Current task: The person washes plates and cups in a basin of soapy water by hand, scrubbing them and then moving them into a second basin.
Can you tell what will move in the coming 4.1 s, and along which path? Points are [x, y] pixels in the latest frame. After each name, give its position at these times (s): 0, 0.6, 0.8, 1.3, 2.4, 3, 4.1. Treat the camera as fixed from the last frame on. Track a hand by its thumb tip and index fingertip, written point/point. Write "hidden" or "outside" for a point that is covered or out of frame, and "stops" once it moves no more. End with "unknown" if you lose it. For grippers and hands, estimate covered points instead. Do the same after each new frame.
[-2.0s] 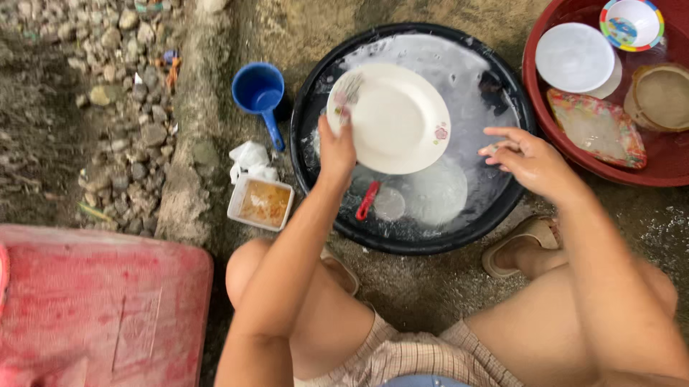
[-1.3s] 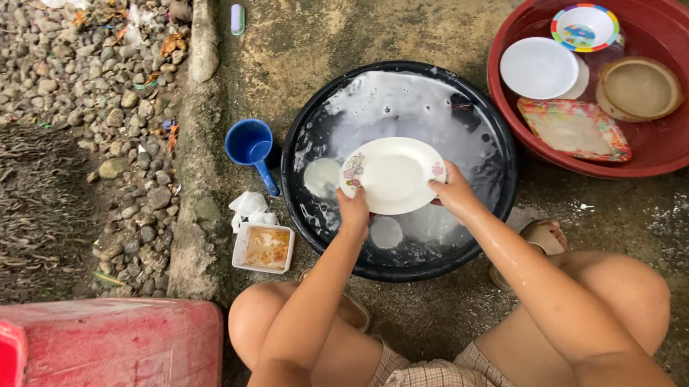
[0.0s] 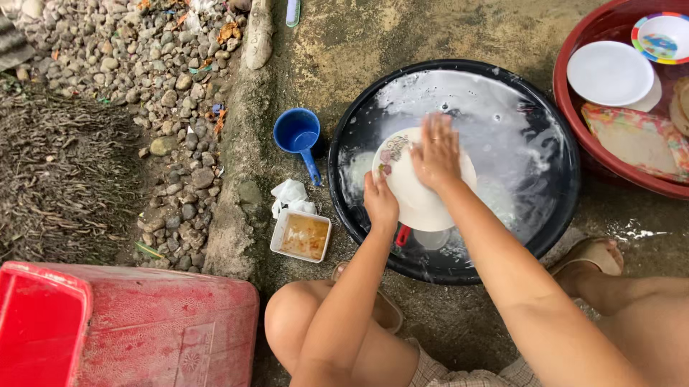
white plate with floral rim: [424, 180] [420, 171] [423, 177] [441, 181] [435, 166] [458, 159] [632, 126]
left hand: [379, 175]/[382, 170] [387, 163]/[380, 159] [393, 173]/[387, 168] [402, 182]/[395, 181] [404, 162]/[410, 161] [409, 152]/[414, 162] [463, 193]/[457, 176]
right hand: [405, 152]/[413, 120] [524, 208]/[519, 214] [504, 192]/[489, 193] [466, 179]/[473, 169] [416, 168]/[405, 164] [470, 149]/[485, 134] [590, 140]/[635, 135]

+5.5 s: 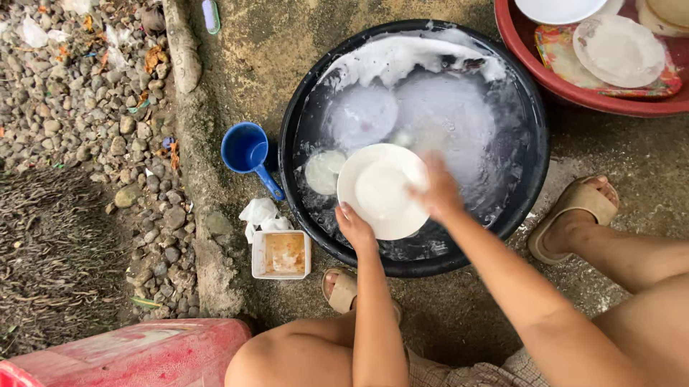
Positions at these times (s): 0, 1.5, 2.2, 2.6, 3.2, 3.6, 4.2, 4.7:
plain white plate: [384, 191] [395, 183] [537, 40] [607, 63] [631, 54] stops
white mug: hidden hidden hidden hidden hidden hidden [411, 203] [375, 202]
left hand: [345, 204]/[352, 200] [342, 196]/[356, 191] [403, 192]/[383, 187] [410, 206]/[379, 190] [414, 219]/[391, 198] [394, 223]/[384, 222] [384, 197]/[382, 189] [355, 204]/[351, 196]
right hand: [406, 181]/[434, 152] [401, 154]/[411, 128] [554, 68]/[557, 63] [585, 90]/[592, 90] [445, 154]/[439, 149] [408, 242]/[407, 239] [426, 188]/[422, 188] [485, 184]/[480, 179]

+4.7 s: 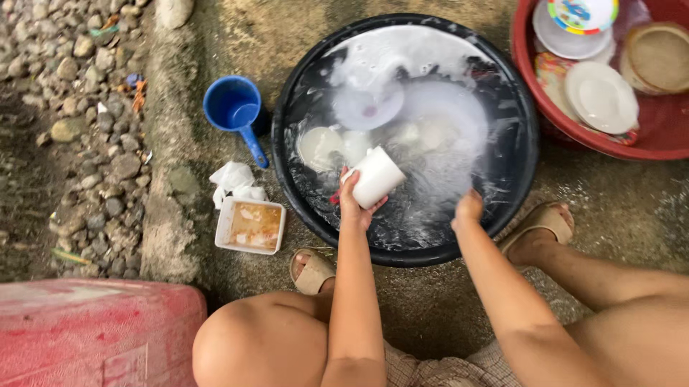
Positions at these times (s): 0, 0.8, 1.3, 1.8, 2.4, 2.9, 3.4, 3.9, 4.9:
white mug: [374, 177] [378, 184] [388, 191] [359, 180] [383, 179] [420, 175] [488, 107] [617, 107] [622, 75]
left hand: [356, 173]/[347, 168] [350, 173]/[363, 161] [365, 173]/[373, 171] [351, 173]/[323, 170] [359, 180]/[379, 167] [419, 174]/[406, 149] [454, 87]/[462, 96] [429, 126]/[432, 128] [376, 156]/[356, 142]
right hand: [470, 184]/[465, 178] [389, 199]/[385, 187] [376, 191]/[363, 184] [431, 187]/[427, 183] [369, 188]/[369, 182] [439, 157]/[421, 159] [483, 114]/[500, 85] [634, 85]/[610, 93] [408, 179]/[428, 147]

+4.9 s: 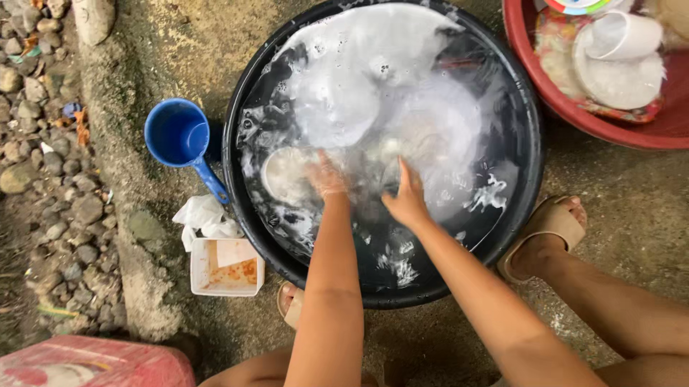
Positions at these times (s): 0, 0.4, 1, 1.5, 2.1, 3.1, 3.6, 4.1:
white mug: [328, 167] [347, 174] [396, 205] [393, 242] [397, 234] [384, 222] [379, 221] [423, 186]
left hand: [347, 166]/[322, 155] [367, 181]/[331, 172] [364, 191]/[382, 180] [351, 222]/[400, 211] [365, 214]/[373, 208] [350, 209]/[358, 198] [361, 221]/[332, 213] [441, 209]/[401, 167]
right hand: [387, 194]/[404, 155] [408, 196]/[425, 179] [466, 180]/[458, 179] [386, 220]/[387, 196] [381, 243]/[384, 230] [369, 246]/[366, 224] [383, 229]/[373, 209] [442, 185]/[434, 147]

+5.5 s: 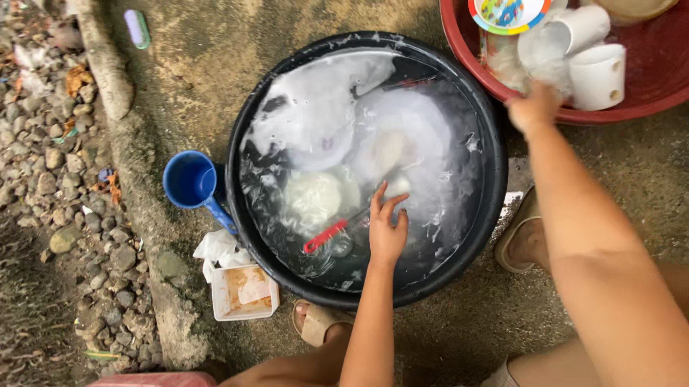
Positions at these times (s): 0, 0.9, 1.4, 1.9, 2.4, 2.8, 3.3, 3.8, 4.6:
red-handled utensil: [327, 234] [327, 234] [327, 234] hidden hidden hidden hidden hidden [280, 256]
left hand: [401, 212]/[405, 194] [344, 282]/[307, 242] [348, 245]/[323, 213] [335, 251]/[314, 224] [349, 270]/[302, 220] [345, 257]/[285, 218] [343, 257]/[286, 217] [344, 222]/[305, 201] [368, 238]/[327, 230]
right hand: [509, 104]/[528, 83] [383, 272]/[367, 209] [371, 264]/[363, 227] [374, 261]/[358, 222] [377, 266]/[338, 206] [362, 259]/[330, 189] [365, 260]/[333, 190] [390, 205]/[383, 151] [380, 184]/[378, 179]

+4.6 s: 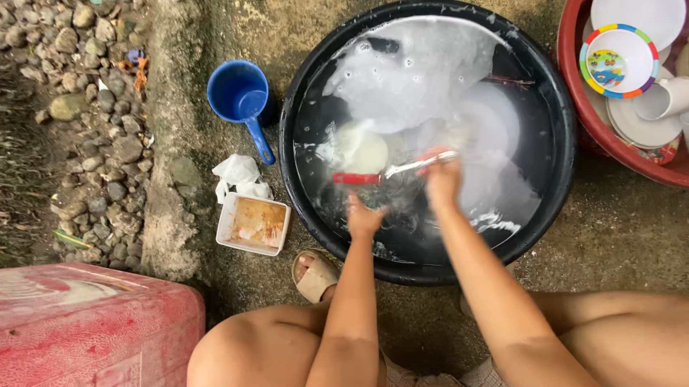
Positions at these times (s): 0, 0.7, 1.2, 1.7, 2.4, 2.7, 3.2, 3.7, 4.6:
clear drinking glass: hidden [402, 220] [389, 205] [392, 202] [398, 204] [394, 194] [443, 116] [590, 112] [652, 144]
left hand: [390, 211]/[351, 189] [386, 177]/[409, 180] [377, 190]/[373, 193] [376, 184]/[374, 186] [380, 181]/[385, 184] [377, 180]/[378, 171] [463, 132]/[427, 95] [579, 144]/[588, 79] [409, 174]/[404, 145]
right hand: [432, 159]/[432, 153] [395, 188]/[405, 176] [380, 226]/[378, 203] [379, 219]/[375, 197] [392, 209]/[387, 207] [399, 193]/[394, 194] [460, 106]/[463, 103] [576, 123]/[579, 95] [622, 157]/[625, 156]

